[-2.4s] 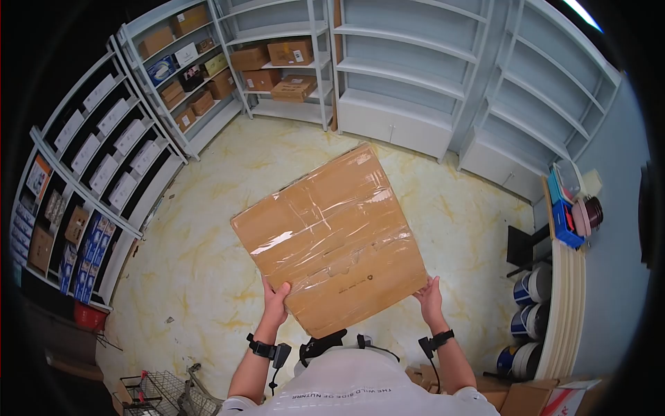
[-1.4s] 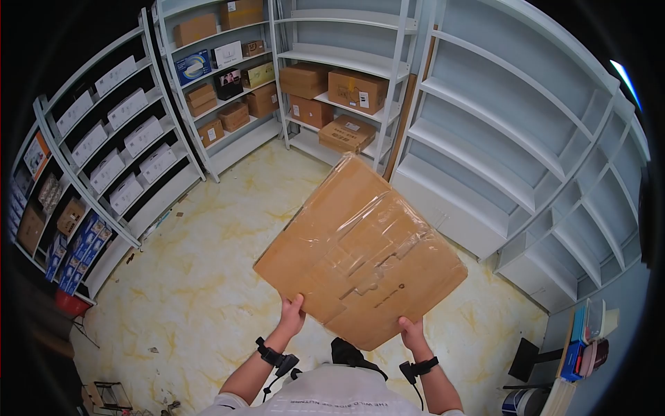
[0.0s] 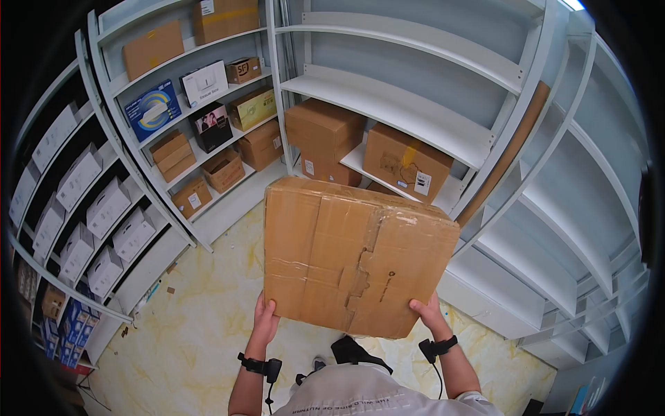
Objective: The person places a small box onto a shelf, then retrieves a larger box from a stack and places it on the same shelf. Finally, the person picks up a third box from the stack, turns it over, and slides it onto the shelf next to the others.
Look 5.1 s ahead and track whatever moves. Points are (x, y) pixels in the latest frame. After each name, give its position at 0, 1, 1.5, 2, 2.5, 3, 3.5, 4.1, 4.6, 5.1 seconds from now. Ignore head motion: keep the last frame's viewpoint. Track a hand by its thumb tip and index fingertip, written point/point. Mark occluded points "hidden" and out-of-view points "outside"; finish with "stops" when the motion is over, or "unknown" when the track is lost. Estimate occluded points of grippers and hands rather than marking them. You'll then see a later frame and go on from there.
large flat taped cardboard box: (353, 260) (434, 118) (446, 113) (452, 108) (453, 110) (451, 112) (452, 114) (433, 150) (417, 143) (417, 140)
left hand: (272, 301)/(271, 286) (388, 136)/(382, 125) (403, 123)/(399, 112) (414, 118)/(403, 103) (416, 119)/(406, 106) (415, 120)/(408, 110) (412, 122)/(409, 116) (369, 147)/(369, 139) (350, 149)/(349, 140) (352, 148)/(348, 138)
right hand: (411, 303)/(415, 276) (467, 154)/(474, 150) (474, 142)/(482, 144) (477, 129)/(487, 130) (472, 137)/(485, 140) (471, 144)/(490, 152) (470, 144)/(486, 149) (466, 186)/(471, 182) (462, 159)/(464, 155) (459, 153)/(465, 147)

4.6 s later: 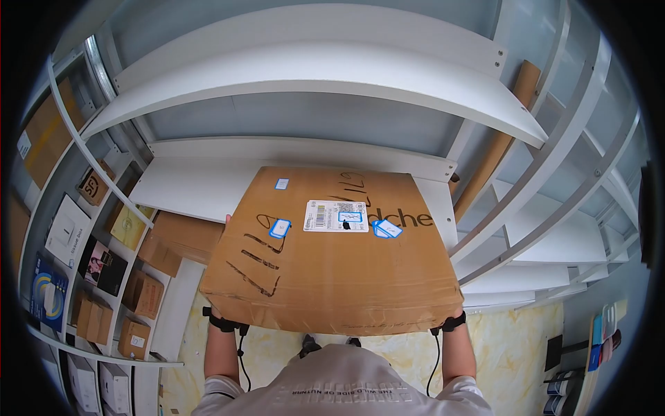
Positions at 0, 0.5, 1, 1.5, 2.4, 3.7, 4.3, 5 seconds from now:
large flat taped cardboard box: (335, 248) (333, 254) (330, 248) (351, 175) (390, 170) (380, 168) (324, 208) (258, 238)
left hand: (243, 286)/(234, 270) (243, 294)/(231, 278) (241, 271)/(226, 252) (270, 189)/(261, 167) (320, 188)/(306, 164) (303, 206)/(280, 160) (228, 276)/(221, 242) (263, 346)/(265, 316)
right hand: (419, 261)/(420, 242) (414, 269)/(420, 237) (428, 267)/(439, 248) (432, 232)/(448, 212) (421, 261)/(442, 238) (424, 254)/(454, 233) (399, 298)/(400, 268) (320, 342)/(316, 299)

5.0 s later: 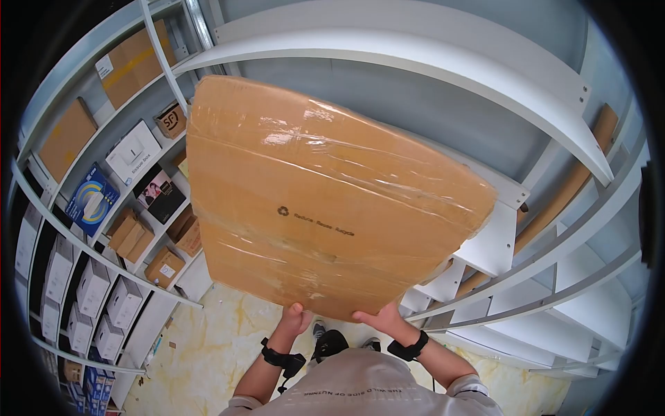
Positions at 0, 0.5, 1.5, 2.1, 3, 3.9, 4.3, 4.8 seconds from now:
large flat taped cardboard box: (327, 203) (302, 239) (347, 202) (415, 176) (459, 172) stops
left hand: (293, 306)/(306, 280) (184, 254)/(192, 227) (243, 221)/(262, 210) (336, 213)/(329, 182) (388, 204)/(379, 173) (344, 232)/(340, 210) (364, 261)/(370, 247) (370, 289)/(378, 286)
right hand: (349, 322)/(362, 279) (387, 320)/(419, 261) (404, 284)/(444, 248) (489, 232)/(511, 204) (492, 243)/(520, 240) (472, 304)/(479, 291) (459, 336)/(463, 326) (405, 372)/(410, 368)

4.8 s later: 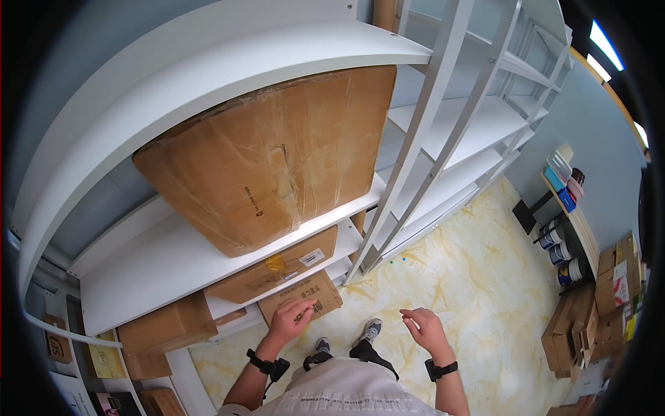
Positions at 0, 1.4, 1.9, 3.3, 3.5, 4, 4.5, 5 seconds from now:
left hand: (310, 310)/(313, 302) (525, 346)/(534, 342) (557, 333)/(560, 334) (586, 350)/(587, 351) (590, 352)/(592, 353) (591, 365)/(592, 364) (594, 375)/(596, 373) unknown
right hand: (405, 320)/(404, 314) (520, 406)/(523, 402) (557, 386)/(559, 384) (580, 390)/(581, 389) (588, 389)/(588, 389) unknown

